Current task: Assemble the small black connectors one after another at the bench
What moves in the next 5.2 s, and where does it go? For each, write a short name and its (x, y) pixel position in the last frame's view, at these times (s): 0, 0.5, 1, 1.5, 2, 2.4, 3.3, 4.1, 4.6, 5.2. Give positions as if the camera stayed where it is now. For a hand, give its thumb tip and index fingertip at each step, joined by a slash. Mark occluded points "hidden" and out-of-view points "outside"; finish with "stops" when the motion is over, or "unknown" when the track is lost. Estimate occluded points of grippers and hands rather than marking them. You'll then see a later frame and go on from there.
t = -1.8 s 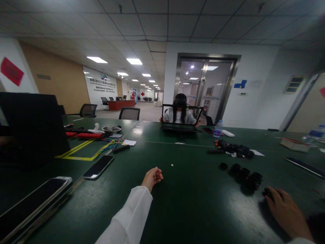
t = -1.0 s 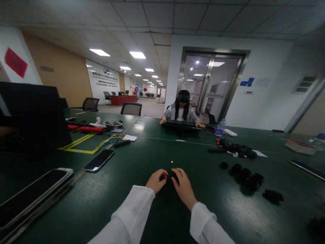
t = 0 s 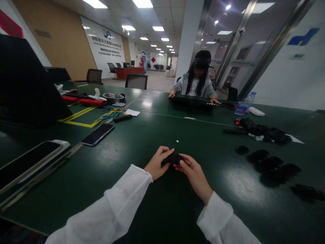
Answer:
left hand: (168, 163)/(177, 150) (171, 162)/(174, 152) (172, 159)/(173, 151) (171, 162)/(174, 152) (173, 161)/(173, 153) (172, 160)/(172, 151) (170, 163)/(175, 152) (174, 164)/(175, 152) (173, 164)/(174, 153) (173, 159)/(169, 164)

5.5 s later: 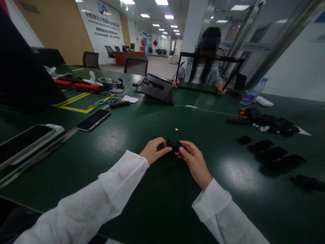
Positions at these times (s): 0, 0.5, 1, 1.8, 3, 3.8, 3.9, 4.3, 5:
left hand: (171, 149)/(167, 149) (170, 147)/(169, 141) (169, 150)/(172, 139) (170, 148)/(168, 150) (170, 153)/(172, 141) (171, 151)/(170, 146) (170, 153)/(172, 142) (169, 151)/(173, 140) (168, 151)/(173, 139)

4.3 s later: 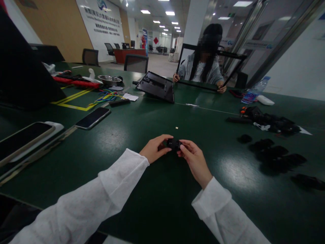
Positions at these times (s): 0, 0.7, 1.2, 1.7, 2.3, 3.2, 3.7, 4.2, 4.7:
left hand: (169, 150)/(173, 138) (168, 150)/(173, 137) (171, 147)/(171, 140) (170, 146)/(167, 143) (169, 147)/(171, 139) (170, 150)/(170, 140) (172, 150)/(169, 146) (172, 151)/(166, 153) (172, 150)/(170, 140)
right hand: (182, 146)/(180, 142) (182, 146)/(180, 142) (179, 147)/(178, 143) (176, 151)/(178, 144) (184, 144)/(181, 143) stops

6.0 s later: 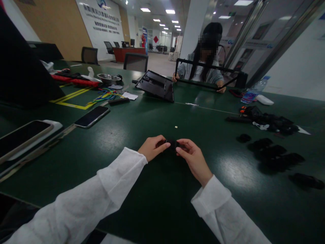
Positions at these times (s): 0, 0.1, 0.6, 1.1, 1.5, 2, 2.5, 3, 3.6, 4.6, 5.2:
left hand: (169, 144)/(166, 146) (169, 142)/(165, 148) (170, 148)/(167, 143) (169, 145)/(166, 148) (170, 147)/(168, 139) (169, 144)/(167, 145) (170, 149)/(170, 137) (169, 146)/(169, 136) (169, 149)/(172, 136) (167, 141)/(163, 147) (167, 146)/(171, 136)

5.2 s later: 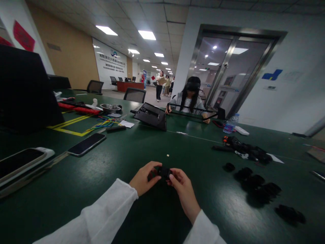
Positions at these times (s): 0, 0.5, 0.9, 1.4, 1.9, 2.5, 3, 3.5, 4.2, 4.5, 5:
left hand: (158, 177)/(162, 166) (159, 175)/(162, 167) (159, 179)/(163, 168) (159, 173)/(155, 179) (159, 178)/(162, 167) (157, 178)/(163, 166) (158, 172)/(153, 179) (159, 177)/(162, 167) (159, 179)/(163, 168) (160, 175)/(156, 180) (159, 180)/(160, 170)

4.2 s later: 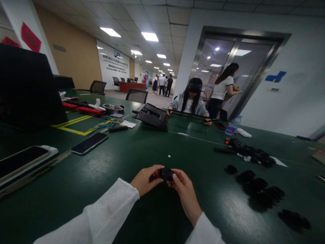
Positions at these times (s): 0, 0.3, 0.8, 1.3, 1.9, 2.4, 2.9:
left hand: (160, 179)/(164, 169) (162, 175)/(157, 181) (161, 180)/(162, 170) (160, 175)/(163, 167) (161, 179)/(164, 169) (159, 174)/(155, 180) (159, 177)/(162, 168)

